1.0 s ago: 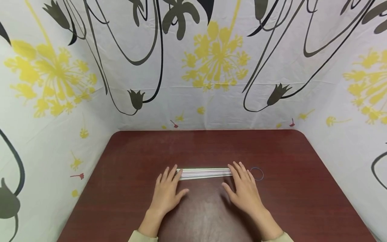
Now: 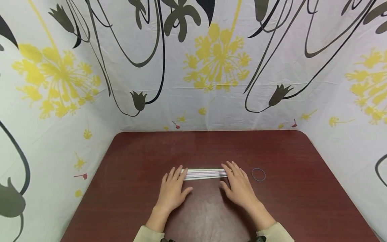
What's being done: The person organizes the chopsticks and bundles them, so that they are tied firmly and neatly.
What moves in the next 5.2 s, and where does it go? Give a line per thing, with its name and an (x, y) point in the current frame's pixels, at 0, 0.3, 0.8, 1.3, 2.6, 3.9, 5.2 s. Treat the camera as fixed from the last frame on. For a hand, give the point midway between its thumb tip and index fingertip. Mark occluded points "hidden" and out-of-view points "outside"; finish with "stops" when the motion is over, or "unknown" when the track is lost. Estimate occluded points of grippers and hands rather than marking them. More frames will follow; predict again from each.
left hand: (193, 179) (194, 178) (195, 177) (196, 176) (201, 173) (201, 176) (201, 177)

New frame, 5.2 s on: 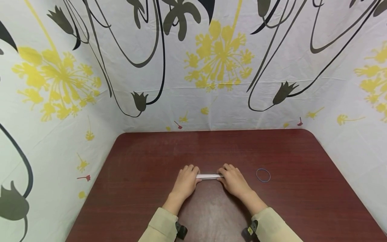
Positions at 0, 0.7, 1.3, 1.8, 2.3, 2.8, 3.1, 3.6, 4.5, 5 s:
bundle of white chopsticks: (210, 177) (210, 176) (210, 177) (210, 177) (210, 177) (210, 178) (210, 178) (209, 175) (206, 166) (201, 164)
left hand: (203, 178) (203, 178) (202, 177) (201, 178) (200, 178) (199, 179) (200, 181) (199, 174) (193, 161) (187, 157)
right hand: (221, 177) (221, 178) (221, 177) (221, 178) (221, 178) (222, 178) (223, 177) (221, 175) (215, 163) (226, 154)

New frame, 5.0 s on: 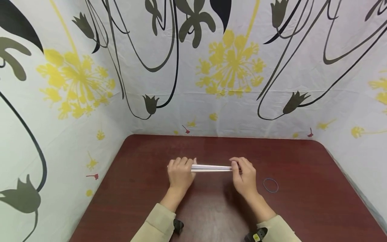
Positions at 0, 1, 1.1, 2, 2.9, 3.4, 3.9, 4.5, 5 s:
bundle of white chopsticks: (209, 169) (208, 166) (207, 166) (202, 170) (203, 171) (201, 177) (202, 180) (200, 178) (199, 174)
blue rubber band: (271, 186) (271, 186) (271, 186) hidden (269, 182) (258, 181) (246, 172) (229, 185) (229, 184)
left hand: (195, 162) (194, 161) (195, 160) (189, 163) (191, 165) (189, 167) (189, 169) (187, 168) (185, 164)
right hand: (235, 161) (238, 152) (239, 152) (263, 185) (274, 185) (263, 180) (251, 173) (239, 190) (234, 193)

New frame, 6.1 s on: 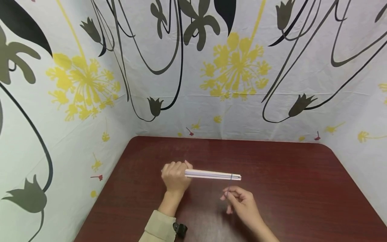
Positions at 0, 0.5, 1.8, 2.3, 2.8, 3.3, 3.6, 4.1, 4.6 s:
bundle of white chopsticks: (201, 174) (203, 173) (205, 177) (203, 177) (203, 180) (204, 182) (205, 182) (204, 183) (201, 178)
blue rubber band: (230, 184) (230, 188) (234, 188) (232, 190) (237, 195) (237, 194) (236, 191) (234, 191) (229, 185)
right hand: (227, 194) (223, 197) (234, 191) (238, 189) (245, 194) (243, 189) (236, 189) (236, 193) (233, 193)

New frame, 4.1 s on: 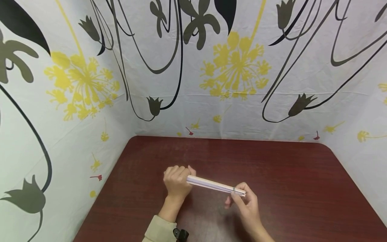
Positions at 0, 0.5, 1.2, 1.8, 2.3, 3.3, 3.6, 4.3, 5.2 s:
blue rubber band: (234, 191) (229, 185) (227, 185) (231, 189) (235, 190) stops
right hand: (236, 193) (233, 192) (221, 202) (212, 204) (212, 202) (235, 196) (235, 201) (244, 194) (237, 194)

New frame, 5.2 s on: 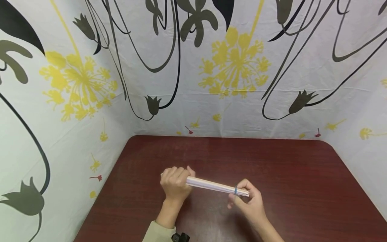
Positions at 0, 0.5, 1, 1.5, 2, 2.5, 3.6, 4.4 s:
blue rubber band: (236, 192) (234, 184) (234, 183) (231, 187) (230, 185) (229, 185) (227, 185) (222, 185)
right hand: (236, 193) (247, 187) (243, 184) (233, 188) (235, 188) (233, 188) (228, 187) (228, 185)

